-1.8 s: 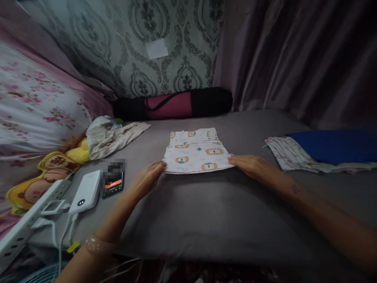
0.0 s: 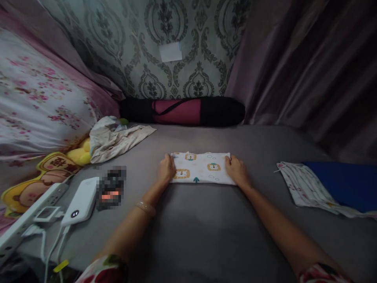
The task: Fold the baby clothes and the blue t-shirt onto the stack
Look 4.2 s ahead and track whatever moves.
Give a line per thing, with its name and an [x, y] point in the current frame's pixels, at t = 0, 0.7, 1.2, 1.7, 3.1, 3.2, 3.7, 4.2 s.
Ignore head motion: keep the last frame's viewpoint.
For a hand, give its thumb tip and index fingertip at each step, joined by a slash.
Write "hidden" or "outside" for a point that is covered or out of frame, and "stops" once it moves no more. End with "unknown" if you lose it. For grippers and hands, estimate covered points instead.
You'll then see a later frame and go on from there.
left hand: [173, 158]/[172, 159] [173, 156]/[170, 158] [171, 181]/[167, 184] [167, 182]/[164, 183] [197, 166]/[196, 157] [197, 167]/[196, 157] [194, 167]/[191, 157] [189, 166]/[185, 156]
right hand: [227, 158]/[229, 162] [228, 156]/[228, 162] [232, 179]/[235, 185] [232, 179]/[238, 189] [199, 168]/[198, 157] [199, 167]/[199, 157] [206, 166]/[208, 156] [212, 162]/[216, 152]

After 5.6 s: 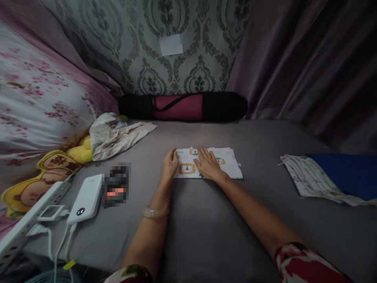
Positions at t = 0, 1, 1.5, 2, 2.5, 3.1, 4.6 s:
left hand: [175, 152]/[177, 148] [174, 155]/[172, 158] [175, 152]/[175, 152] unknown
right hand: [195, 159]/[198, 149] [185, 160]/[188, 151] [184, 159]/[187, 149] [176, 161]/[178, 151] [174, 166]/[175, 152] [195, 159]/[195, 150] [220, 156]/[224, 148]

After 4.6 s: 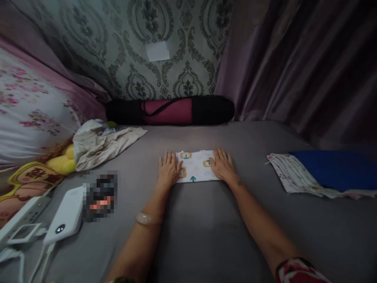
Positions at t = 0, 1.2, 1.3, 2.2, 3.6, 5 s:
white lion-print baby garment: [196, 167] [196, 165] [195, 166] [196, 166] [209, 145] [205, 173]
left hand: [182, 163]/[177, 154] [197, 168]/[194, 158] [195, 170]/[192, 158] [179, 165]/[180, 159] [179, 149]/[180, 147] [202, 169]/[198, 160]
right hand: [210, 159]/[214, 150] [199, 167]/[197, 156] [201, 167]/[198, 157] [213, 165]/[207, 160] unknown

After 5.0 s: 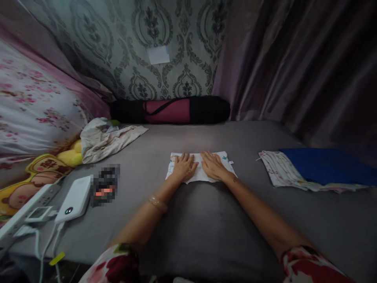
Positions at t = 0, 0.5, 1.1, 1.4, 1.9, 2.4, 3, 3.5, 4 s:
left hand: [197, 164]/[193, 156] [190, 162]/[184, 155] [180, 161]/[178, 155] [174, 159]/[175, 155] [168, 158]/[171, 154] [165, 159]/[169, 153] [167, 156]/[170, 153] [190, 162]/[190, 156] [191, 165]/[187, 156]
right hand: [203, 163]/[201, 155] [209, 161]/[211, 153] [217, 160]/[220, 153] [204, 163]/[206, 154] [187, 163]/[191, 154] [176, 164]/[179, 154] [174, 164]/[177, 155] [200, 164]/[200, 155] [209, 163]/[210, 155]

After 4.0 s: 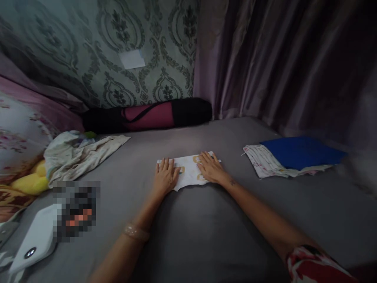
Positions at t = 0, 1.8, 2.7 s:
white lion-print baby garment: [188, 171] [235, 153] [300, 148]
left hand: [179, 170]/[174, 161] [219, 142]/[211, 145] [286, 149]/[277, 150]
right hand: [197, 165]/[197, 157] [269, 146]/[266, 144] [347, 136]/[342, 134]

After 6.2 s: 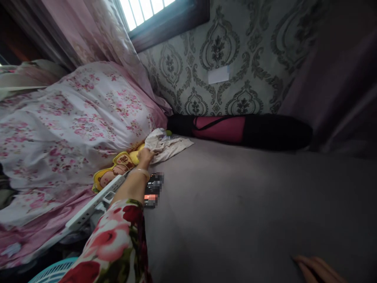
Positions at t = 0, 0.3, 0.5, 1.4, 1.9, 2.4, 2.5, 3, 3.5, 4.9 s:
cream long-sleeved baby top: [169, 149] [171, 144] [184, 145] [292, 281] [278, 268] [278, 254] [277, 255] outside [259, 221] [273, 188]
left hand: [154, 153]/[153, 153] [168, 132]/[170, 136] [188, 131]/[189, 135] [250, 195]/[255, 198] [268, 203]/[266, 200] [246, 208]/[235, 199] [247, 212]/[236, 204] [234, 215]/[230, 211] [212, 163]/[208, 160] [243, 129]/[236, 132]

